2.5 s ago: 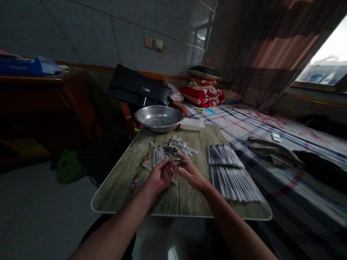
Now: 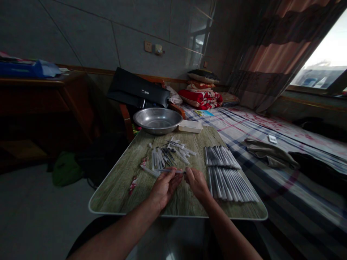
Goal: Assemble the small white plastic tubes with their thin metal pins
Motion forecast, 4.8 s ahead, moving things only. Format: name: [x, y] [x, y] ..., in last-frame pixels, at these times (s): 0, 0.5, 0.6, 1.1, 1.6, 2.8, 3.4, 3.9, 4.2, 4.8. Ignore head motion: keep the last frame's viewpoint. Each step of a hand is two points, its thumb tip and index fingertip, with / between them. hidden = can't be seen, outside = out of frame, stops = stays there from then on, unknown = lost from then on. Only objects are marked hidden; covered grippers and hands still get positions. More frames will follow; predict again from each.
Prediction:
white plastic pen tube: [171, 170] [170, 172] [169, 172] [170, 173] [170, 174] [181, 187] [182, 188] [182, 187] [179, 184] [174, 178]
left hand: [175, 171]/[174, 170] [175, 172]/[172, 171] [174, 172]/[172, 171] [174, 173]/[172, 171] [174, 174]/[171, 173] [186, 186]/[187, 192] [188, 186]/[188, 192] [188, 185]/[188, 192] [185, 182]/[185, 188] [176, 176]/[178, 179]
right hand: [186, 169]/[185, 178] [183, 174]/[184, 181] [182, 176]/[183, 178] [183, 176]/[185, 180] [181, 174]/[184, 181] [191, 158]/[187, 153] [188, 156]/[186, 155] [191, 160]/[188, 156] [193, 163]/[190, 158] [194, 163]/[190, 161]

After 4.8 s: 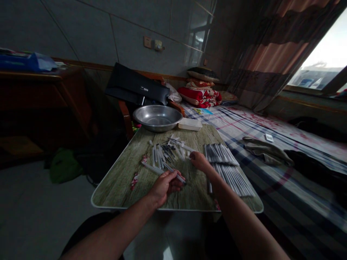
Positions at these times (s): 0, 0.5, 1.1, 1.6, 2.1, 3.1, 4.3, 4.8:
white plastic pen tube: [175, 174] [177, 179] [170, 171] [171, 172] [178, 174] [179, 174] [241, 183] [235, 181]
short translucent pen cap: [189, 158] [188, 163] [190, 170] [183, 169] [187, 167] [186, 170] hidden hidden
left hand: [178, 172]/[179, 175] [182, 179]/[184, 173] [176, 171]/[176, 170] [176, 170]/[178, 171] [181, 175]/[184, 173] [181, 178]/[183, 174] [160, 158]/[161, 156] [152, 154]/[154, 153]
right hand: [194, 160]/[190, 158] [191, 158]/[192, 163] [191, 172]/[187, 169] [184, 171]/[182, 166] [194, 163]/[190, 163] [188, 168]/[186, 170] [241, 187]/[240, 189] [234, 182]/[237, 186]

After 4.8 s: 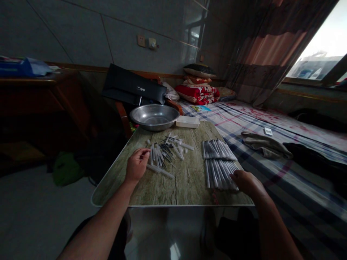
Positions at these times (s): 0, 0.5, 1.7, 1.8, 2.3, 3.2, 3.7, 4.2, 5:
white plastic pen tube: hidden hidden [148, 152] [148, 152] [153, 156] [159, 164] [156, 156] [153, 164] [158, 162]
thin dark pin refill: hidden hidden hidden [175, 157] [179, 151] [173, 161] hidden hidden hidden
left hand: [148, 153]/[150, 152] [146, 151]/[148, 149] [151, 152]/[153, 153] [151, 152]/[154, 153] [159, 158]/[161, 156] [164, 165]/[170, 163] [159, 160]/[156, 145] [158, 159]/[156, 148] [164, 162]/[167, 158]
right hand: [232, 176]/[234, 180] [192, 157]/[190, 159] [178, 159]/[177, 160] [178, 159]/[177, 159] [193, 153]/[192, 152] [184, 161]/[185, 159] [173, 150]/[171, 150] [171, 149]/[169, 150] [171, 155]/[169, 154]

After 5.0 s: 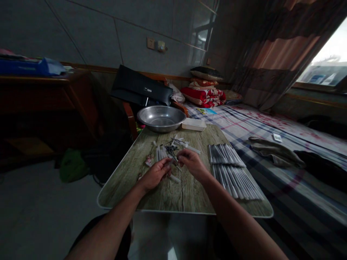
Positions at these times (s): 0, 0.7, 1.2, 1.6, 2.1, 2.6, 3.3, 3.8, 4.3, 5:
white plastic pen tube: [165, 165] [172, 166] [173, 167] [175, 168] [175, 169] [176, 170] [176, 171] [165, 160] [164, 161] [164, 157]
short translucent pen cap: hidden hidden hidden hidden hidden hidden hidden hidden [193, 157] [187, 163]
left hand: [172, 165]/[174, 161] [177, 169]/[182, 165] [177, 170]/[182, 166] [177, 170]/[183, 166] [178, 173]/[184, 169] [178, 174]/[184, 170] [176, 174]/[183, 170] [171, 160]/[174, 160] [163, 154]/[162, 154] [164, 155]/[161, 155]
right hand: [179, 158]/[177, 157] [181, 162]/[180, 163] [182, 165]/[182, 168] [183, 167]/[183, 166] [184, 168]/[184, 170] [183, 168]/[187, 174] [184, 168]/[185, 172] [189, 160]/[187, 160] [196, 161]/[193, 162] [184, 166]/[184, 164]

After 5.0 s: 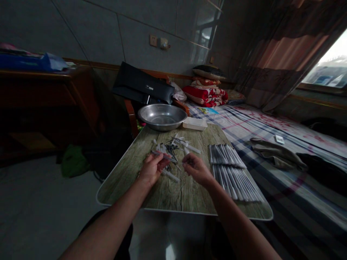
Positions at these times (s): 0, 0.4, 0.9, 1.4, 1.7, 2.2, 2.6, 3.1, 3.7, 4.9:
white plastic pen tube: [164, 156] [169, 158] [171, 159] [171, 160] [186, 163] [243, 184] [243, 186] hidden hidden hidden
short translucent pen cap: [186, 162] [179, 162] [180, 163] [180, 166] hidden hidden hidden hidden hidden hidden
left hand: [163, 154]/[161, 154] [166, 155]/[165, 154] [169, 156]/[168, 157] [172, 159]/[171, 160] [175, 164]/[177, 159] [160, 153]/[159, 148] [161, 152]/[160, 149] [153, 149]/[153, 148] [153, 150]/[153, 150] [152, 151]/[151, 152]
right hand: [183, 165]/[184, 164] [180, 164]/[179, 164] [182, 165]/[180, 169] [180, 170]/[181, 177] [193, 177]/[192, 178] [246, 186]/[248, 193] [239, 184]/[244, 191] [204, 169]/[203, 171] [190, 166]/[188, 166] [181, 154]/[179, 154]

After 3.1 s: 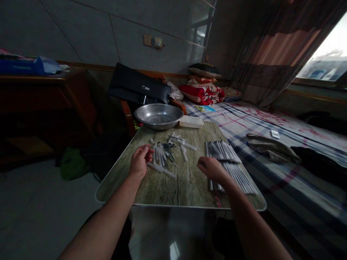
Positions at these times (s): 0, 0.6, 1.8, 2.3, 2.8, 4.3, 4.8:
white plastic pen tube: hidden hidden [145, 153] [150, 152] [154, 152] [153, 153] [157, 157]
thin dark pin refill: hidden hidden [172, 153] [179, 159] [174, 162] hidden hidden
left hand: [149, 147]/[149, 147] [149, 149]/[149, 149] [148, 149]/[147, 151] [156, 151]/[153, 152] [158, 150]/[158, 151] [156, 152]/[157, 152] [164, 158]/[163, 156]
right hand: [199, 165]/[199, 167] [187, 163]/[185, 163] [178, 151]/[176, 152] [186, 166]/[183, 162] [182, 169]/[180, 166] [176, 154]/[173, 155] [176, 160]/[177, 158]

